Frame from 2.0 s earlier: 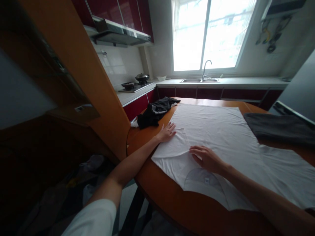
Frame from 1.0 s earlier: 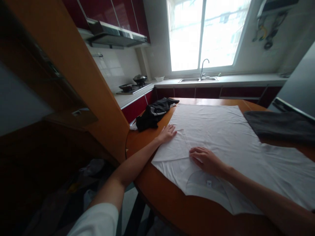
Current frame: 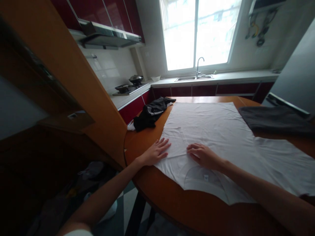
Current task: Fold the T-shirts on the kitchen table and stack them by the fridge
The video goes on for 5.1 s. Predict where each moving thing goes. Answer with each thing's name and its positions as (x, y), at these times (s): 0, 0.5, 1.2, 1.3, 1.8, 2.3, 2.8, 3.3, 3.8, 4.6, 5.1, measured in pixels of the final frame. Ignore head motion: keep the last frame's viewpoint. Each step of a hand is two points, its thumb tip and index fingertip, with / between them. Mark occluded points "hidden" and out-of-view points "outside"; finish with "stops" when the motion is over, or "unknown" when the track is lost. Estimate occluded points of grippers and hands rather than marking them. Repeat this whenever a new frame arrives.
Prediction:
white T-shirt: (212, 138) (212, 138) (212, 138) (212, 138) (212, 138) (212, 138) (212, 138) (212, 138) (212, 138) (198, 133) (202, 132)
left hand: (168, 154)/(171, 144) (166, 164)/(170, 147) (163, 165)/(168, 144) (164, 163)/(169, 145) (161, 167)/(164, 146) (171, 137)/(172, 130) (177, 130)/(178, 125) (181, 131)/(181, 125) (178, 129)/(178, 123) stops
right hand: (191, 154)/(187, 156) (191, 154)/(187, 156) (192, 154)/(187, 156) (192, 154)/(187, 156) (191, 154)/(186, 154) (191, 154)/(186, 155) (191, 154)/(187, 155) (191, 154)/(187, 155) (190, 151)/(187, 150) outside outside/(309, 152)

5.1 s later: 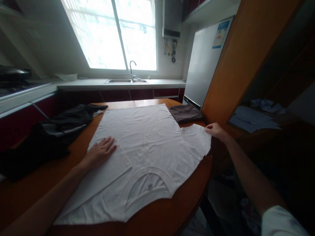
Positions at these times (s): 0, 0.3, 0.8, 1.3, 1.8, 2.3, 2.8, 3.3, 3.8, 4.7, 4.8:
left hand: (114, 146)/(114, 139) (115, 146)/(114, 140) (115, 146)/(116, 140) (146, 157)/(151, 152) (159, 154)/(161, 155) (158, 137)/(160, 137) (162, 130)/(162, 130) (138, 128)/(136, 128) (117, 146)/(119, 142) stops
right hand: (205, 130)/(203, 132) (186, 124)/(184, 124) (175, 125)/(173, 126) (172, 124)/(170, 126) (172, 123)/(172, 127) (172, 125)/(172, 130) (171, 124)/(171, 129) (170, 127)/(168, 128) (166, 131)/(166, 132) (166, 138)/(165, 132) (167, 138)/(166, 132)

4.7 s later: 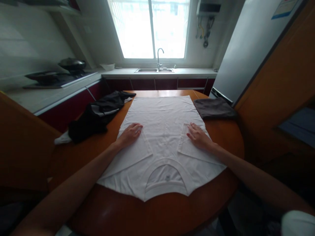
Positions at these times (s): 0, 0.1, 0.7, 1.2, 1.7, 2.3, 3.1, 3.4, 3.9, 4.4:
left hand: (141, 130)/(143, 127) (141, 130)/(143, 127) (141, 131)/(144, 127) (141, 130)/(143, 127) (126, 146)/(130, 138) (127, 159)/(131, 148) (159, 152)/(161, 140) (160, 155)/(162, 141) unknown
right hand: (188, 133)/(187, 126) (188, 132)/(187, 125) (199, 128)/(200, 123) (195, 134)/(194, 126) (196, 136)/(195, 129) (197, 140)/(195, 132) (174, 146)/(172, 137) (174, 146)/(172, 137) (175, 140)/(175, 131) (180, 138)/(184, 130)

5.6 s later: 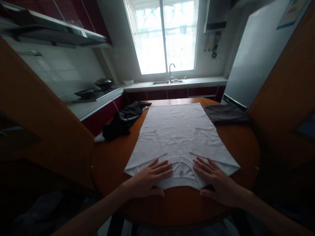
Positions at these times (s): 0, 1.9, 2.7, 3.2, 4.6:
white T-shirt: (177, 136) (177, 146) (174, 131) stops
right hand: (200, 190)/(192, 168) (238, 165)/(235, 168) (209, 127)/(210, 128) (205, 124)/(205, 125) (187, 122)/(188, 123)

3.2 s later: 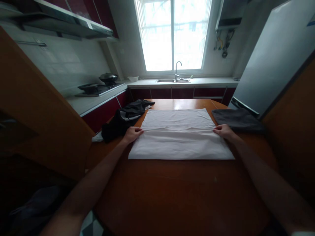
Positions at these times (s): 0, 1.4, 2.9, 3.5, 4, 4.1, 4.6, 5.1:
left hand: (144, 131)/(143, 132) (164, 126)/(165, 124) (180, 138)/(181, 131) (171, 143)/(171, 134) (145, 142)/(145, 136) (147, 143)/(148, 136) (156, 151)/(158, 142) (138, 158)/(143, 146)
right hand: (213, 130)/(213, 132) (193, 126)/(193, 127) (194, 138)/(195, 130) (199, 145)/(200, 136) (212, 143)/(213, 136) (212, 143)/(213, 135) (202, 150)/(201, 140) (218, 153)/(215, 143)

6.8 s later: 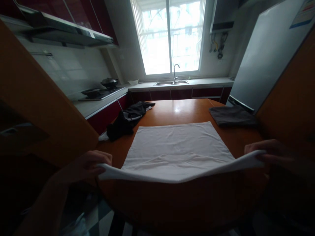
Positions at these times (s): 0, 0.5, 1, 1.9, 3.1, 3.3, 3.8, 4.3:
white T-shirt: (177, 154) (178, 147) (178, 145) (178, 144) stops
left hand: (107, 169)/(105, 174) (138, 134)/(138, 135) (143, 130)/(141, 132) (143, 130)/(141, 131) (179, 148)/(180, 139) (180, 144)/(181, 136) (155, 132)/(153, 127) (168, 135)/(168, 128)
right hand: (257, 155)/(253, 162) (212, 130)/(213, 131) (210, 126)/(210, 128) (208, 127)/(210, 129) (179, 147)/(179, 138) (180, 143)/(180, 135) (201, 130)/(203, 125) (188, 136)/(188, 127)

